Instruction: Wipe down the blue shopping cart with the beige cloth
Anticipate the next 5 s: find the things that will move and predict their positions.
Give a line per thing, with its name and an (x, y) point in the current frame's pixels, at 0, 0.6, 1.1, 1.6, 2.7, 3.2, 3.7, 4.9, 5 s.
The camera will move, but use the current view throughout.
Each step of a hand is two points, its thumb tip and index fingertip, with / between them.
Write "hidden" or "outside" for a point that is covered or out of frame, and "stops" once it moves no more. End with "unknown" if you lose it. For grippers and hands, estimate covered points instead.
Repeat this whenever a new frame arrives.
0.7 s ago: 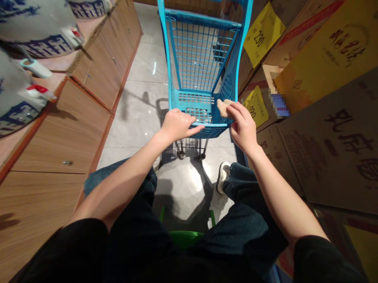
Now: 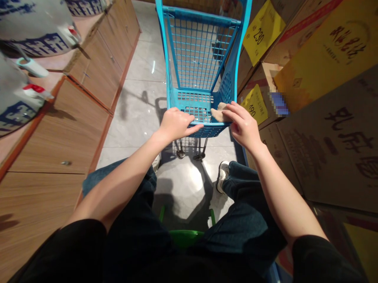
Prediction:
beige cloth: (220, 113) (227, 114) (232, 113) (218, 118) (227, 119) (224, 119) (219, 119) (215, 120) (222, 116)
right hand: (231, 123)/(220, 113) (238, 120)/(227, 111) (241, 115)/(232, 109) (219, 123)/(217, 119) (227, 122)/(220, 117) (225, 122)/(219, 117) (222, 123)/(215, 115) (218, 125)/(210, 119) (222, 122)/(215, 114)

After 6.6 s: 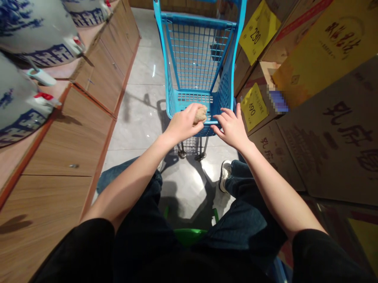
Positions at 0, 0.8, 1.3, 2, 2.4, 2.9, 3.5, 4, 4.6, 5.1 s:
blue shopping cart: (197, 79) (196, 79) (196, 79) (198, 81) (197, 83) (198, 84) (194, 95) (189, 104) stops
beige cloth: (200, 114) (193, 118) (182, 112) (189, 113) (189, 111) (193, 116) (181, 129) (174, 143) (186, 145) (185, 142)
left hand: (199, 122)/(204, 108) (189, 124)/(198, 113) (183, 121)/(190, 110) (189, 121)/(194, 109) (189, 121)/(196, 111) (193, 125)/(198, 116) (186, 137)/(187, 128) (176, 147)/(181, 137) (183, 149)/(188, 138) (183, 146)/(187, 134)
right hand: (211, 126)/(210, 120) (210, 125)/(210, 121) (211, 125)/(211, 121) (210, 124)/(212, 123) (210, 123)/(213, 121) (215, 126)/(216, 126) (215, 142)/(216, 143) (206, 152)/(206, 148) stops

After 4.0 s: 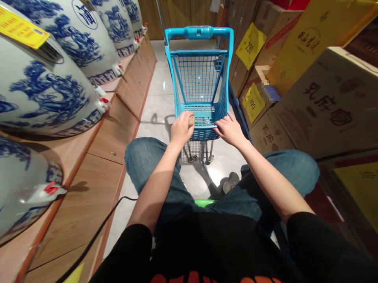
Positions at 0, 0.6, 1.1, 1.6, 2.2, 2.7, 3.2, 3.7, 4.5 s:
blue shopping cart: (200, 93) (200, 92) (200, 92) (200, 91) (200, 90) (202, 86) (202, 82) (202, 78) (203, 79)
beige cloth: (191, 120) (199, 122) (198, 121) (214, 115) (189, 123) (192, 122) (191, 118) (199, 116) (203, 118)
left hand: (192, 123)/(195, 116) (197, 125)/(200, 117) (197, 123)/(199, 116) (213, 122)/(215, 118) (188, 127)/(195, 123) (192, 124)/(198, 122) (192, 121)/(198, 118) (200, 118)/(206, 115) (201, 119)/(208, 119)
right hand: (214, 128)/(214, 128) (214, 127)/(214, 126) (214, 127)/(214, 126) (214, 128)/(215, 128) (215, 127)/(218, 128) (216, 124)/(218, 125) (215, 123)/(219, 124) (215, 119)/(214, 118) (220, 119)/(219, 120)

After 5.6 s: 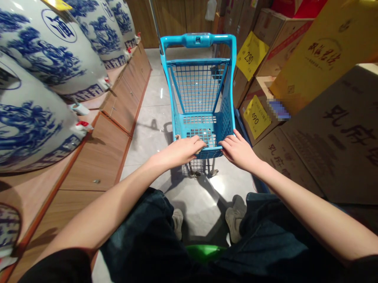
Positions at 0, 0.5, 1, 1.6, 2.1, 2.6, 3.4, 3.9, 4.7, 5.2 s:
beige cloth: (198, 149) (200, 148) (207, 147) (204, 150) (211, 148) (210, 149) (221, 147) (225, 146) (225, 139) (222, 145)
left hand: (193, 153)/(201, 147) (197, 151)/(202, 143) (208, 155)/(210, 138) (210, 160)/(211, 137) (207, 154)/(210, 147) (204, 146)/(206, 147) (204, 151)/(203, 150) (202, 151)/(202, 150) (212, 157)/(206, 154) (211, 157)/(205, 155)
right hand: (220, 148)/(220, 147) (222, 147)/(221, 146) (222, 148)/(213, 134) (208, 157)/(202, 154) (221, 153)/(213, 151) (215, 154)/(202, 144) (227, 149)/(220, 144) (229, 147)/(222, 146) (228, 145)/(217, 142) (226, 149)/(218, 148)

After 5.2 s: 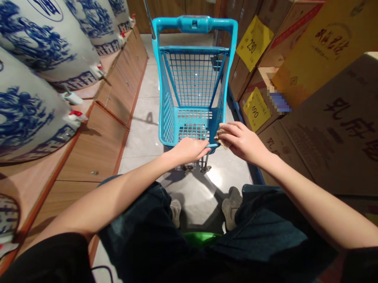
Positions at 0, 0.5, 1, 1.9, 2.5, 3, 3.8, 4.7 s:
blue shopping cart: (193, 96) (193, 98) (192, 99) (190, 107) (190, 109) (188, 104) (189, 100) (197, 98)
beige cloth: (221, 137) (223, 137) (218, 143) (222, 141) (225, 130) (209, 151) (221, 117) (203, 137)
left hand: (209, 149)/(203, 147) (212, 152)/(218, 148) (207, 153)/(201, 154) (212, 172)/(211, 168) (209, 175)/(221, 169) (191, 166)/(201, 162) (212, 152)/(208, 149) (205, 154)/(198, 149)
right hand: (224, 141)/(216, 140) (226, 140)/(221, 141) (220, 146)/(215, 148) (224, 144)/(220, 146) (228, 136)/(223, 139) (212, 154)/(210, 158) (227, 128)/(214, 124) (207, 143)/(198, 142)

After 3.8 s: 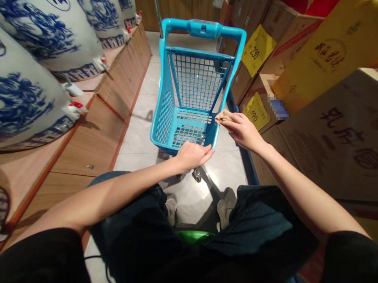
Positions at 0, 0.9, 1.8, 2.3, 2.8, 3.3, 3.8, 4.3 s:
blue shopping cart: (194, 100) (202, 98) (212, 100) (222, 102) (227, 104) stops
beige cloth: (223, 119) (206, 137) (203, 127) (209, 122) (211, 123) (216, 122) (235, 116) (245, 112)
left hand: (212, 151)/(208, 149) (206, 153)/(199, 148) (191, 144)/(189, 142) (199, 132)/(195, 129) (204, 133)/(199, 130) (211, 132)/(206, 129) (209, 134)/(205, 130) (209, 135)/(203, 133)
right hand: (228, 129)/(216, 125) (209, 143)/(200, 141) (206, 135)/(197, 132) (213, 128)/(205, 127) (214, 130)/(208, 128) (218, 129)/(213, 128) (236, 126)/(226, 123) (244, 124)/(234, 120)

